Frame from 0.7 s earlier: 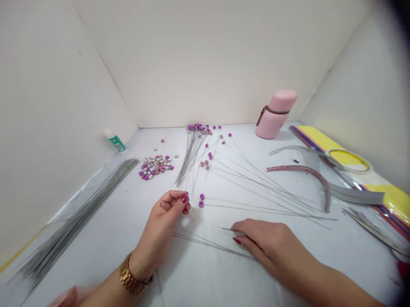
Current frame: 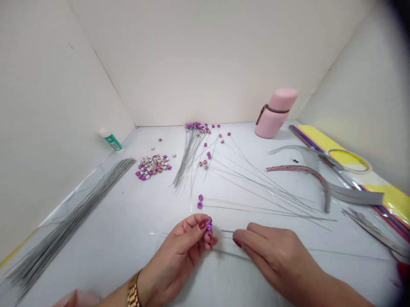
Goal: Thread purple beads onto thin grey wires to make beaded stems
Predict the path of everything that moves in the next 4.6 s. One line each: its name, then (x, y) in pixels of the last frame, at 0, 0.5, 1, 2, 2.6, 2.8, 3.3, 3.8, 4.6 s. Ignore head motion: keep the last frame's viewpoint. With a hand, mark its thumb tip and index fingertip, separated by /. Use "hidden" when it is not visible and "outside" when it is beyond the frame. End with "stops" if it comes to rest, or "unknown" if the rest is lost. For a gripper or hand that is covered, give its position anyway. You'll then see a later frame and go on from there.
purple star bead: (209, 225) (217, 235) (218, 240) (211, 209) stops
silver star bead: hidden hidden hidden hidden hidden (185, 198) (209, 230) (213, 237) (209, 230)
thin grey wire: (298, 247) (299, 252) (300, 255) (289, 223) stops
left hand: (205, 223)/(210, 221) (217, 233)/(221, 233) (223, 241)/(222, 248) (157, 186)/(161, 183) (154, 181)/(157, 178) (181, 198)/(187, 193) (209, 227)/(210, 221) (213, 244)/(220, 229) (210, 231)/(219, 228)
right hand: (245, 239)/(239, 247) (250, 242)/(230, 237) (247, 249)/(237, 258) (234, 233)/(236, 239) (233, 236)/(238, 244) (237, 237)/(237, 246) (246, 237)/(236, 245) (243, 237)/(236, 244) (256, 249)/(241, 252)

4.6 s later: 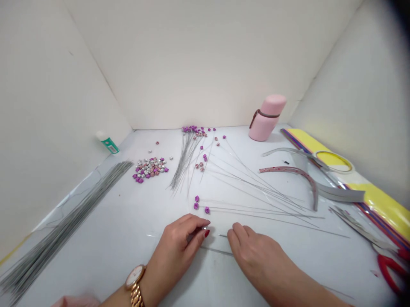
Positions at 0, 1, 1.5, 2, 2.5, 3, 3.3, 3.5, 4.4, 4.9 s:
silver star bead: (205, 229) (208, 229) (213, 235) (215, 240) (212, 234) (213, 237) (213, 238) (213, 237) (213, 238) (215, 243)
short metal nail: (226, 236) (227, 232) (220, 241) (221, 242) (222, 240) (222, 241) (221, 241) (221, 241) (221, 241) (220, 246)
left hand: (206, 230)/(214, 227) (206, 224)/(210, 227) (212, 231)/(214, 230) (218, 241)/(219, 238) (212, 231)/(215, 232) (214, 234)/(219, 235) (214, 233)/(219, 238) (214, 232)/(218, 238) (216, 237)/(219, 237) (216, 241)/(220, 249)
right hand: (250, 247)/(236, 250) (228, 234)/(226, 238) (225, 251)/(223, 256) (225, 249)/(221, 257) (230, 247)/(226, 258) (231, 246)/(227, 261) (231, 245)/(227, 261) (232, 247)/(226, 261) (236, 249)/(230, 256) (231, 252)/(224, 265)

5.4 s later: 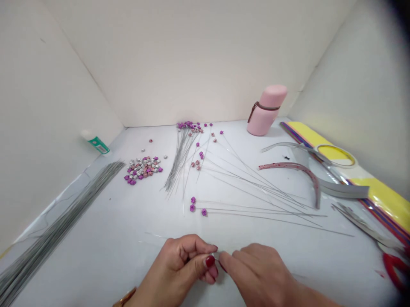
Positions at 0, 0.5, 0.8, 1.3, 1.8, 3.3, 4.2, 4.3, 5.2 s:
silver star bead: (213, 255) (215, 258) (217, 261) (201, 232) (192, 218) (196, 222) (207, 233) (207, 236) (213, 245)
short metal nail: (218, 259) (219, 260) (220, 245) (221, 225) (221, 219) stops
thin grey wire: hidden hidden hidden (251, 263) (244, 259) (296, 248) (295, 251) (295, 254) (299, 261)
left hand: (216, 254)/(219, 263) (216, 252)/(215, 265) (216, 265)/(224, 268) (201, 230)/(209, 231) (191, 219)/(197, 216) (193, 221)/(199, 219) (205, 232)/(209, 231) (207, 235)/(212, 235) (216, 246)/(219, 251)
right hand: (228, 266)/(220, 273) (231, 268)/(219, 275) (223, 259)/(222, 283) (233, 228)/(225, 230) (246, 264)/(237, 269) (249, 238)/(224, 225) (243, 243)/(222, 233) (240, 246)/(221, 237) (237, 255)/(221, 251)

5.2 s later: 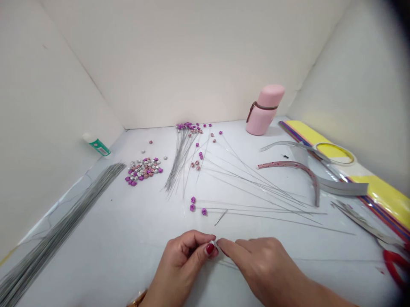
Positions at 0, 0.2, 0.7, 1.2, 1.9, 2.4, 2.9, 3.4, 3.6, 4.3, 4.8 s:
silver star bead: (213, 244) (203, 229) (203, 197) stops
purple star bead: hidden hidden hidden (151, 191) (200, 235) (203, 241) (202, 232) (208, 241) (210, 243) (212, 250) (216, 254)
short metal nail: (221, 217) (221, 217) (221, 217) (221, 217) (222, 228) (221, 229) (224, 228) (218, 243) (217, 244) hidden hidden
thin grey wire: (298, 258) (292, 245) (268, 210) stops
left hand: (215, 245)/(219, 250) (202, 231)/(205, 228) (160, 199)/(165, 186) (151, 193)/(155, 186) (199, 229)/(202, 226) (207, 249)/(210, 240) (204, 235)/(209, 232) (208, 233)/(216, 239) (210, 235)/(218, 243) (214, 250)/(219, 260) (218, 251)/(220, 269)
right hand: (236, 253)/(221, 250) (234, 238)/(224, 234) (244, 207)/(234, 200) (230, 229)/(219, 230) (226, 225)/(227, 229) (227, 226)/(228, 234) (228, 228)/(223, 231) (228, 249)/(221, 264) (227, 250)/(216, 262) (224, 256)/(218, 271) (221, 256)/(218, 278)

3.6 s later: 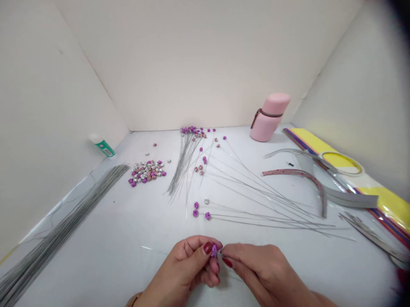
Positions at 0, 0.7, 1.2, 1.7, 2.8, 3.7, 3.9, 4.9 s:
purple star bead: (214, 251) (217, 259) (220, 263) (211, 248) (194, 225) (180, 208) (202, 226) (202, 233)
short metal nail: (222, 252) hidden hidden (221, 258) (231, 248) stops
thin grey wire: hidden hidden hidden hidden (246, 277) (274, 236) (282, 271) (301, 264)
left hand: (215, 243)/(223, 252) (219, 258)/(223, 270) (223, 260)/(225, 279) (214, 245)/(218, 259) (192, 221)/(202, 229) (180, 214)/(185, 209) (202, 228)/(207, 227) (200, 229)/(208, 229)
right hand: (232, 259)/(220, 271) (229, 266)/(222, 281) (226, 266)/(221, 289) (227, 258)/(226, 280) (231, 265)/(232, 275) (260, 234)/(243, 238) (238, 255)/(232, 256) (257, 250)/(230, 238)

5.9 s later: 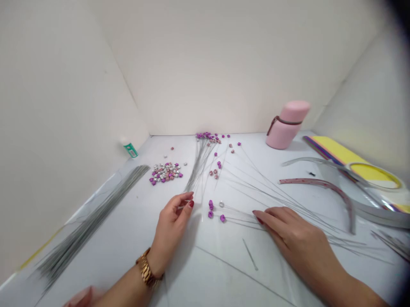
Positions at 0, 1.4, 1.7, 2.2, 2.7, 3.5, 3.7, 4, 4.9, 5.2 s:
purple star bead: hidden (217, 227) (219, 229) (223, 236) (222, 235) (231, 248) (231, 248) (229, 248) (232, 259) (230, 256)
short metal nail: (250, 254) (248, 252) (247, 253) (249, 256) (243, 239) (239, 253) (238, 253) (239, 254) (240, 264) (236, 261)
left hand: (189, 201)/(192, 193) (213, 226)/(218, 219) (218, 229)/(221, 223) (225, 236)/(225, 230) (226, 235)/(226, 230) (231, 243)/(238, 245) (231, 243)/(236, 246) (231, 245)/(236, 249) (234, 257)/(239, 269) (234, 257)/(237, 272)
right hand: (268, 219)/(256, 213) (255, 250)/(255, 259) (270, 266)/(254, 265) (273, 268)/(259, 269) (261, 249)/(250, 252) (249, 263)/(235, 269) (248, 264)/(235, 267) (248, 262)/(235, 264) (242, 265)/(239, 284) (247, 276)/(239, 281)

